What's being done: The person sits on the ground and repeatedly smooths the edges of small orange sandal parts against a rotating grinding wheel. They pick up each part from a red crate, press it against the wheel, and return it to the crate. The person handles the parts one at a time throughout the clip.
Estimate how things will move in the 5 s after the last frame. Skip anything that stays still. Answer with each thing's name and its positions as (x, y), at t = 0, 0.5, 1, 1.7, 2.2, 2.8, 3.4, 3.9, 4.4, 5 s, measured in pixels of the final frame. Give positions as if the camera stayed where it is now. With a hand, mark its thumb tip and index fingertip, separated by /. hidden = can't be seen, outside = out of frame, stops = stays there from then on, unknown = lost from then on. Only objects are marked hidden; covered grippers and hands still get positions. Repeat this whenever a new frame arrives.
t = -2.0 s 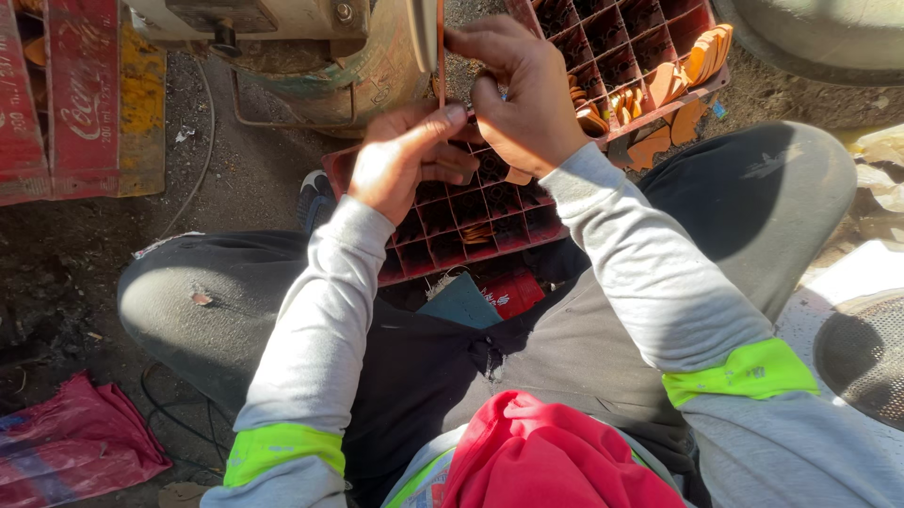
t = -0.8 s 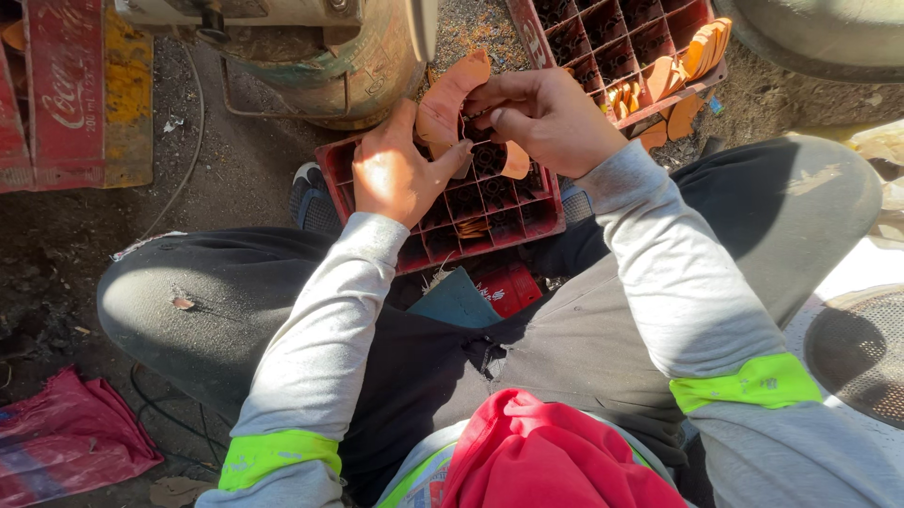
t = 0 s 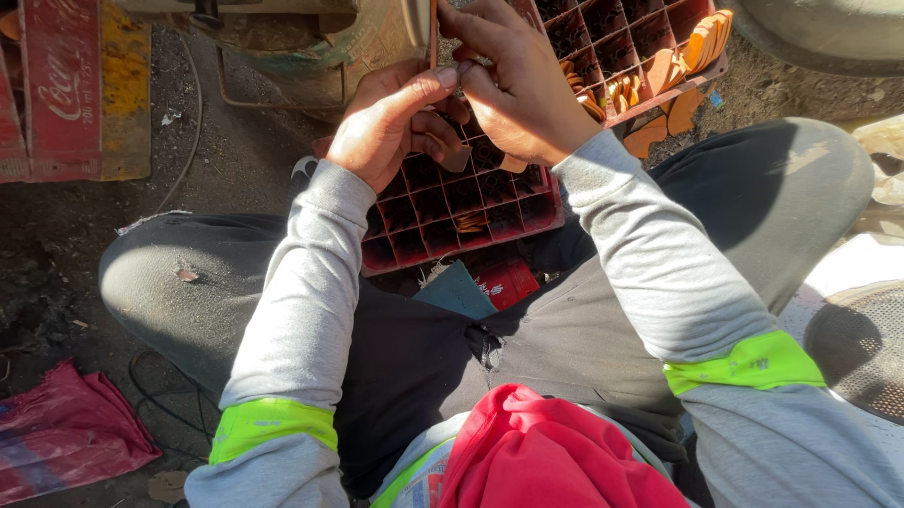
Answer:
curved orange sandal part: (434, 31) (442, 101) (465, 99) (517, 142) hidden hidden hidden hidden hidden hidden
curved orange sandal part: hidden hidden hidden hidden hidden (446, 118) (438, 51) (433, 61) (432, 35) (447, 90)
left hand: (439, 72)/(458, 74) (463, 153)/(420, 132) (483, 160)/(456, 118) (453, 182)/(434, 165) (444, 171)/(424, 163) (423, 163)/(409, 153) (457, 107)/(455, 76) (454, 129)/(447, 90) (448, 88)/(452, 65) (451, 151)/(422, 100)
right hand: (470, 62)/(434, 2) (492, 110)/(462, 97) (495, 92)/(466, 69) (521, 136)/(526, 124) (490, 133)/(500, 122) (447, 146)/(455, 119) (454, 75)/(443, 13) (473, 95)/(441, 42) (460, 54)/outside (479, 126)/(447, 94)

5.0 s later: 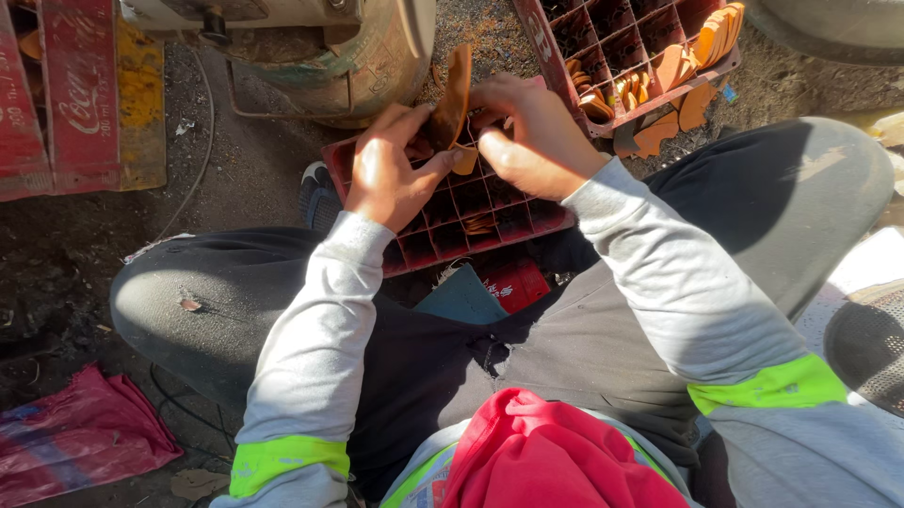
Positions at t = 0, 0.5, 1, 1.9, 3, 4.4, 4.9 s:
curved orange sandal part: (453, 96) (437, 36) (465, 93) (436, 27) (439, 54) (462, 116) (490, 105)
left hand: (459, 156)/(428, 105) (451, 86)/(457, 67) (502, 169)/(466, 142) (442, 67)/(459, 82) (448, 106)/(458, 114) (449, 136)/(436, 105) (455, 145)/(446, 116)
right hand: (486, 131)/(453, 100) (467, 61)/outside (490, 119)/(478, 97) (469, 29)/outside (474, 88)/(440, 38) (493, 103)/(482, 81) (511, 105)/(507, 97)

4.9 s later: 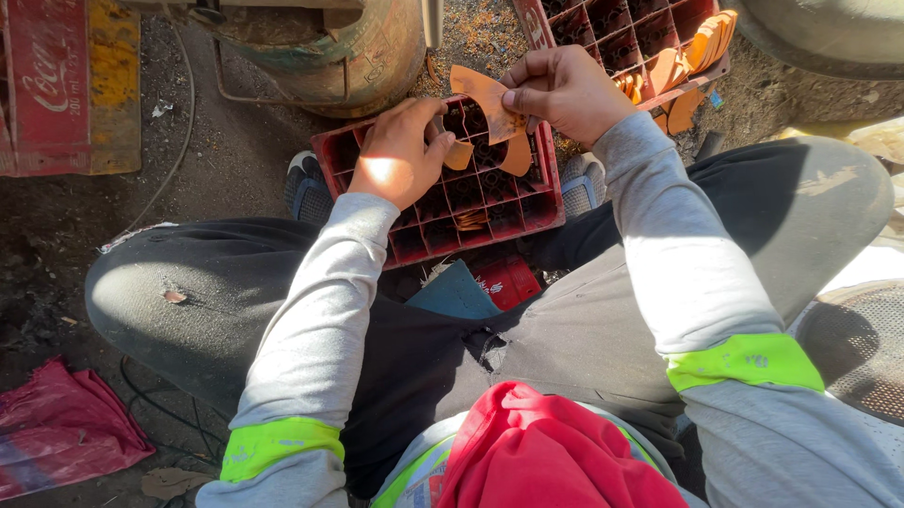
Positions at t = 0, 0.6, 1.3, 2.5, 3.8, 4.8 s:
curved orange sandal part: (487, 100) (497, 126) (459, 17) (523, 120) (521, 155) (521, 155)
curved orange sandal part: hidden hidden hidden hidden (477, 103) (437, 16)
left hand: (450, 139)/(442, 109) (474, 169)/(470, 107) (459, 69)/(469, 65) (453, 166)/(434, 110) (437, 144)/(429, 115) (446, 76)/(460, 77)
right hand: (507, 101)/(503, 93) (500, 109)/(490, 99) (479, 34)/outside (531, 133)/(535, 125) (488, 104)/(487, 96) (468, 32)/outside

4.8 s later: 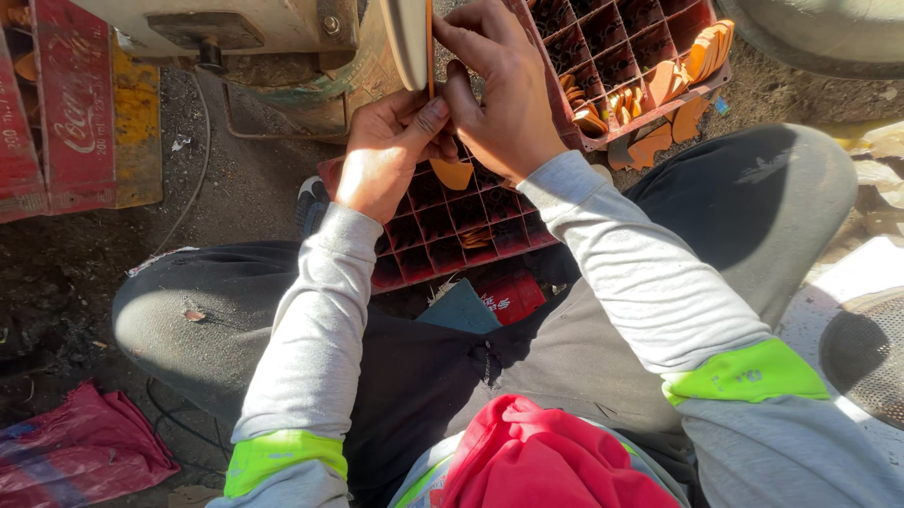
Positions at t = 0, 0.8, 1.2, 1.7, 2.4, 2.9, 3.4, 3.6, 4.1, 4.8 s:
curved orange sandal part: (429, 49) (432, 59) (454, 92) (431, 48) (432, 57) (454, 112) (462, 110) (434, 59) (435, 83) (433, 57)
left hand: (441, 105)/(456, 103) (449, 119)/(457, 98) (451, 145)/(437, 109) (445, 104)/(457, 88) (449, 118)/(458, 98) (494, 188)/(467, 167) (471, 163)/(439, 118) (446, 113)/(458, 102) (445, 136)/(456, 128) (437, 114)/(453, 106)
right hand: (460, 62)/(433, 15) (457, 61)/(436, 24) (459, 104)/(450, 88) (467, 47)/(436, 10) (465, 96)/(444, 42) (476, 144)/(460, 119) (495, 63)/(479, 48) (464, 68)/(436, 36) (482, 105)/(443, 78) (474, 81)/(437, 48)

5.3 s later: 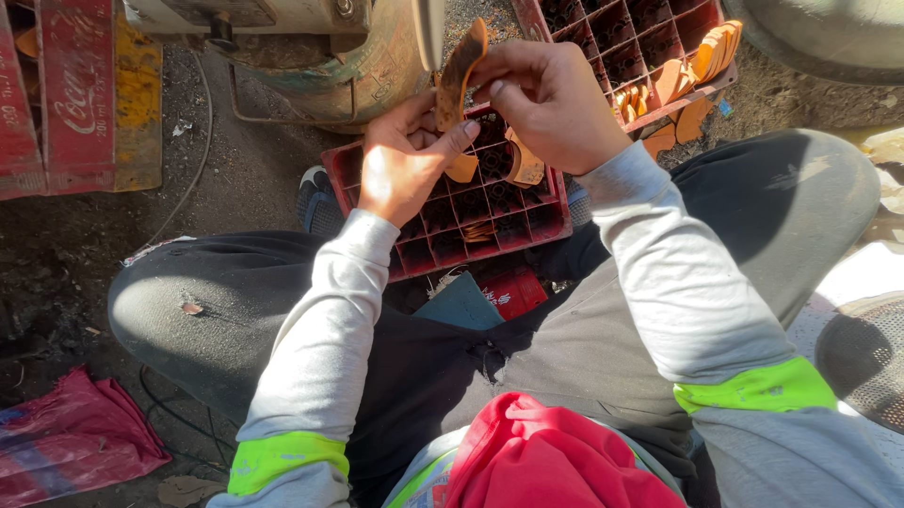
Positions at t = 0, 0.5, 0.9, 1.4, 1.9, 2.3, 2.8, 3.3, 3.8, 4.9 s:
curved orange sandal part: (459, 71) (445, 67) (453, 59) (462, 116) (485, 78) (462, 60) (450, 48) (494, 137) (519, 149) hidden
left hand: (476, 124)/(461, 91) (448, 125)/(462, 114) (461, 116)/(467, 96) (453, 159)/(433, 104) (497, 156)/(468, 109) (473, 128)/(481, 105) (437, 105)/(457, 101) (460, 153)/(467, 159) (464, 179)/(449, 167) (442, 162)/(421, 144)
right hand: (492, 85)/(468, 79) (481, 99)/(453, 61) (486, 77)/(464, 60) (516, 99)/(484, 110) (498, 97)/(506, 83) (487, 69)/(464, 22) (470, 90)/(443, 16) (502, 140)/(491, 127) (525, 150)/(535, 132) (467, 167)/(472, 139)

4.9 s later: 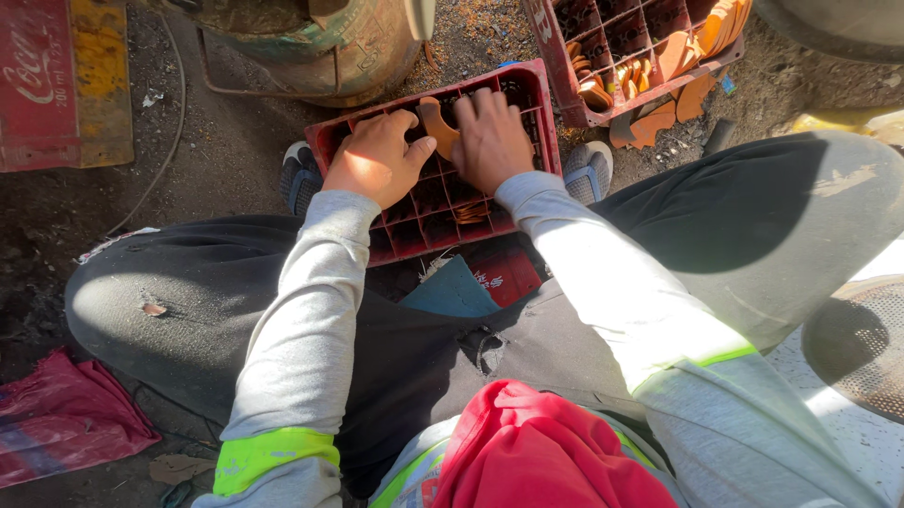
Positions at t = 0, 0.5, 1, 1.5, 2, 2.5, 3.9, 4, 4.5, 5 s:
curved orange sandal part: hidden hidden (489, 48) (482, 69) (462, 45) (460, 49) (440, 36) (434, 17) (430, 29) (435, 19)
left hand: (433, 140)/(412, 119) (447, 138)/(427, 131) (448, 159)/(427, 137) (483, 166)/(457, 124) (467, 116)/(462, 70) (474, 113)/(453, 63) (462, 104)/(458, 73) (453, 81)/(455, 54) (453, 96)/(452, 72) (454, 86)/(454, 56)
right hand: (460, 144)/(465, 114) (448, 142)/(448, 110) (477, 85)/(505, 23) (474, 94)/(502, 15) (456, 98)/(470, 22) (464, 91)/(471, 17) (467, 68)/(447, 14) (458, 50)/outside (468, 68)/(441, 6) (455, 63)/outside

